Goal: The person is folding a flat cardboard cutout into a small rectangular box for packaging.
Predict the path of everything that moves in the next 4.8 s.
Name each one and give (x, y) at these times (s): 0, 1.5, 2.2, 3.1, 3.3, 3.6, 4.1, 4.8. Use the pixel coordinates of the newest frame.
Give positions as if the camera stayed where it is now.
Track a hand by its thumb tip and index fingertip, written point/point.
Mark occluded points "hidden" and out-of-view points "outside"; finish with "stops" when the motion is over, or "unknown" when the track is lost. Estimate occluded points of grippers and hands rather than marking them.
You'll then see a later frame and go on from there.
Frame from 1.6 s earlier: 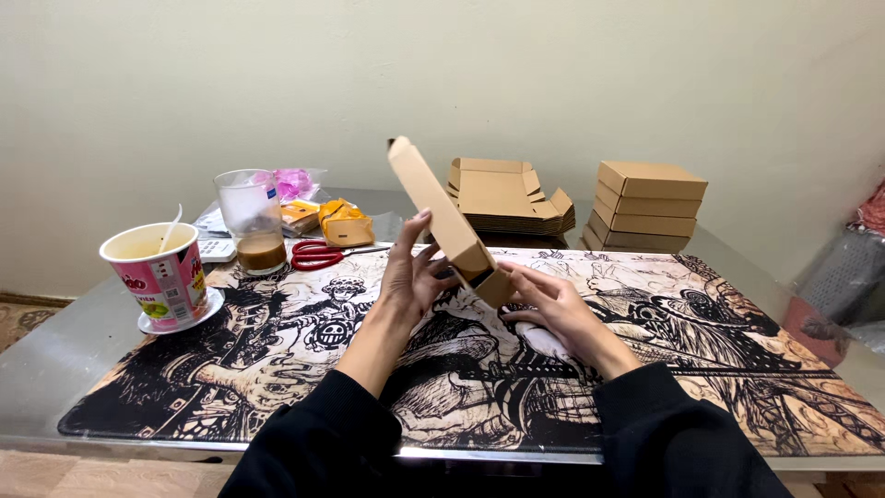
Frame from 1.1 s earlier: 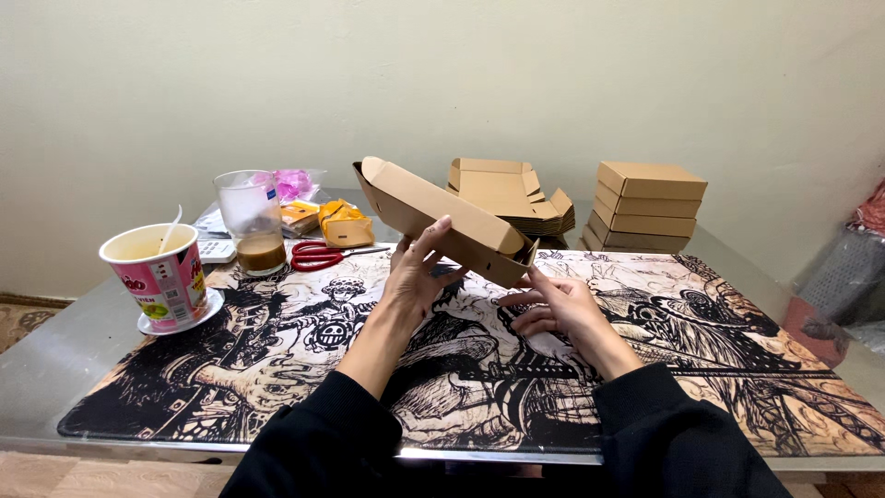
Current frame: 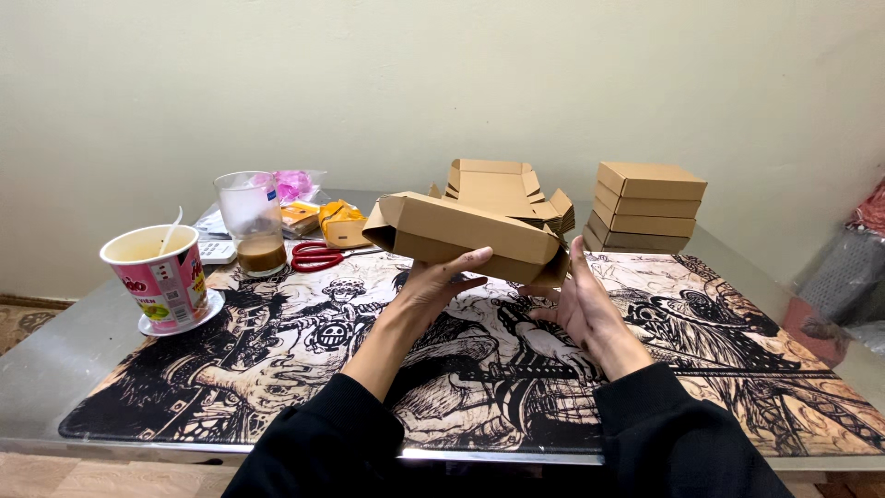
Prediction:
brown cardboard mailer box with hinged lid: (466, 237) (462, 233) (482, 231) (486, 227) (489, 226) (491, 225) (500, 223) (527, 236)
left hand: (497, 255)/(450, 227) (499, 251)/(475, 227) (430, 205)/(450, 204) (439, 225)/(445, 215) (438, 228)/(447, 219) (439, 228)/(453, 223) (450, 240)/(458, 220) (454, 230)/(441, 200)
right hand: (585, 236)/(540, 247) (524, 276)/(539, 241) (591, 233)/(568, 242) (590, 238)/(572, 235) (590, 237)/(571, 236) (584, 241)/(574, 238) (595, 236)/(579, 233) (609, 242)/(599, 242)

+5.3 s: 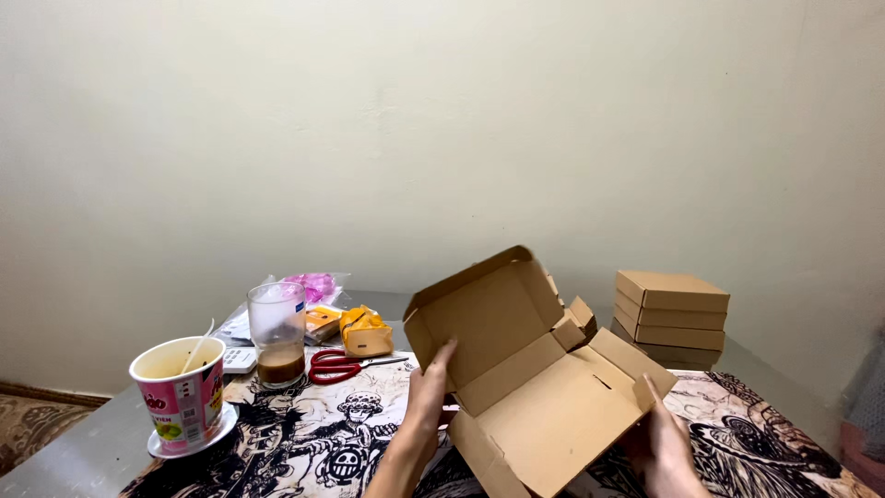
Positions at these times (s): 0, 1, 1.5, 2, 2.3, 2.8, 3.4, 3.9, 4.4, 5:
brown cardboard mailer box with hinged lid: (528, 373) (497, 358) (496, 343) (501, 342) (502, 344) (504, 338) (497, 330) (479, 315) (478, 319) (510, 317)
left hand: (458, 340)/(452, 350) (438, 337)/(427, 369) (445, 345)/(456, 354) (463, 357)/(465, 377) (472, 356)/(471, 375) (473, 356)/(471, 377) (462, 348)/(458, 365) (445, 348)/(443, 359) (441, 341)/(444, 359) (486, 362)/(488, 379)
right hand: (643, 371)/(631, 388) (592, 372)/(601, 356) (581, 383)/(587, 347) (569, 417)/(584, 355) (563, 416)/(587, 359) (557, 412)/(568, 356) (566, 414)/(532, 369) (537, 421)/(511, 354) (508, 399)/(514, 361) (553, 380)/(597, 355)

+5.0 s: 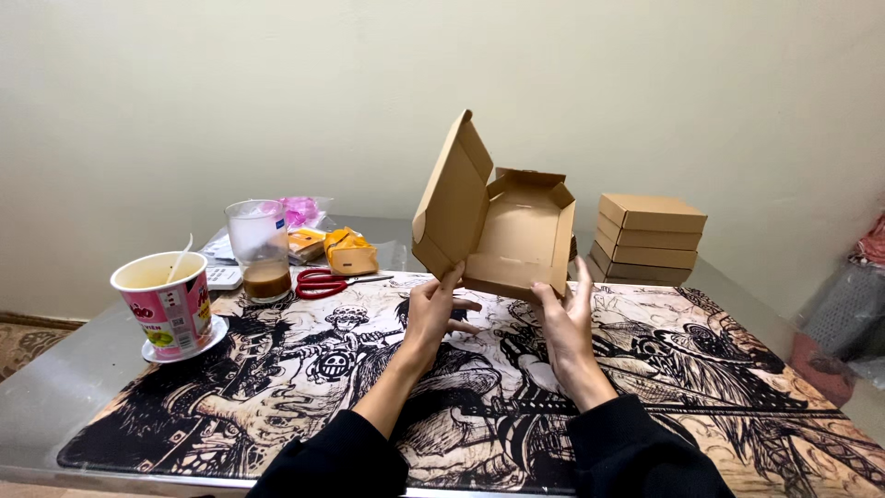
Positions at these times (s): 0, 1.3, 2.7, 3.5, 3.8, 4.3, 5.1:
brown cardboard mailer box with hinged lid: (491, 221) (467, 231) (472, 246) (505, 242) (470, 249) (450, 271) (443, 262)
left hand: (465, 264)/(468, 283) (485, 290)/(474, 304) (482, 271)/(469, 317) (498, 312)/(508, 283) (478, 314)/(479, 290) (486, 311)/(479, 292) (481, 310)/(473, 299)
right hand: (529, 280)/(574, 259) (485, 314)/(502, 287) (527, 288)/(531, 289) (539, 282)/(541, 297) (505, 290)/(514, 286) (502, 297)/(503, 295) (498, 307)/(498, 306)

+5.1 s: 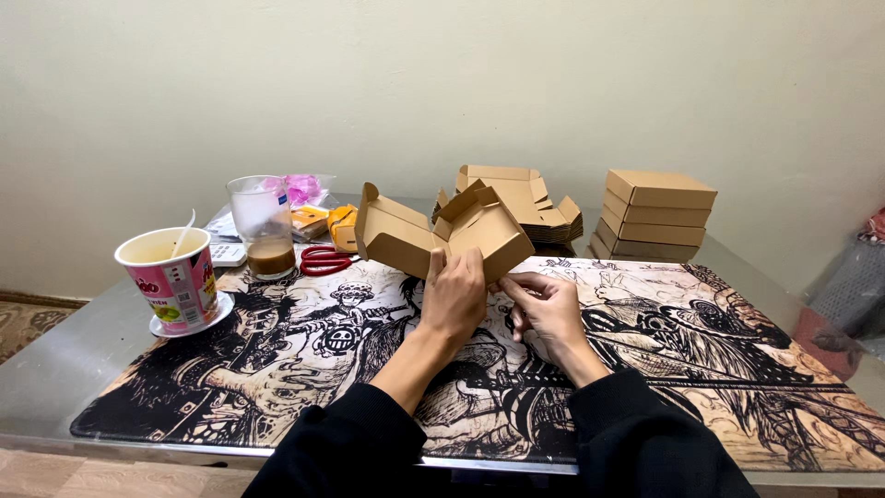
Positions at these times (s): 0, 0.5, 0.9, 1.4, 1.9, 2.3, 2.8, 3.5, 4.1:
right hand: (503, 282)/(502, 281) (505, 290)/(503, 289) (499, 287)/(502, 283) (499, 289)/(498, 287) (507, 290)/(505, 291) (504, 290)/(502, 292) (503, 290)/(501, 290) (498, 293)/(499, 289) (497, 299)/(499, 295)

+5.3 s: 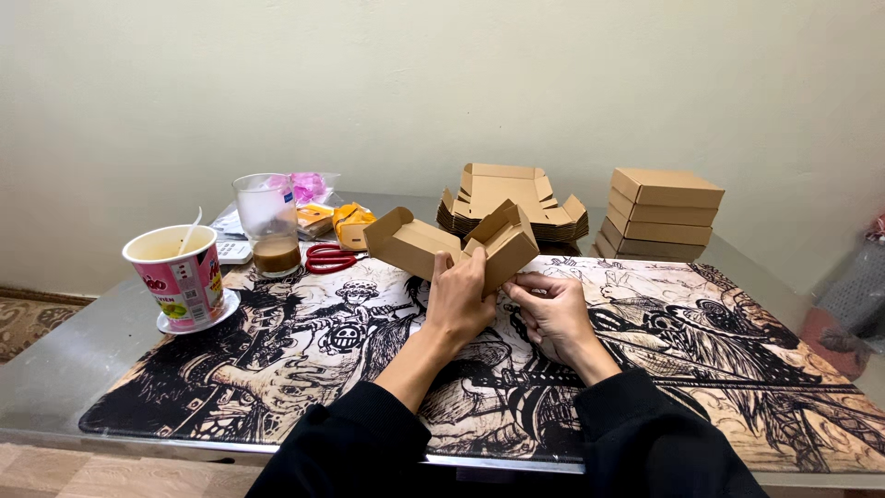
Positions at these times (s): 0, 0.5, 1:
brown cardboard mailer box with hinged lid: (454, 248) (458, 237) (506, 236)
left hand: (491, 296)/(486, 269) (496, 287)/(489, 265) (526, 304)/(518, 283)
right hand: (505, 290)/(506, 279) (514, 275)/(513, 269) (577, 250)/(553, 240)

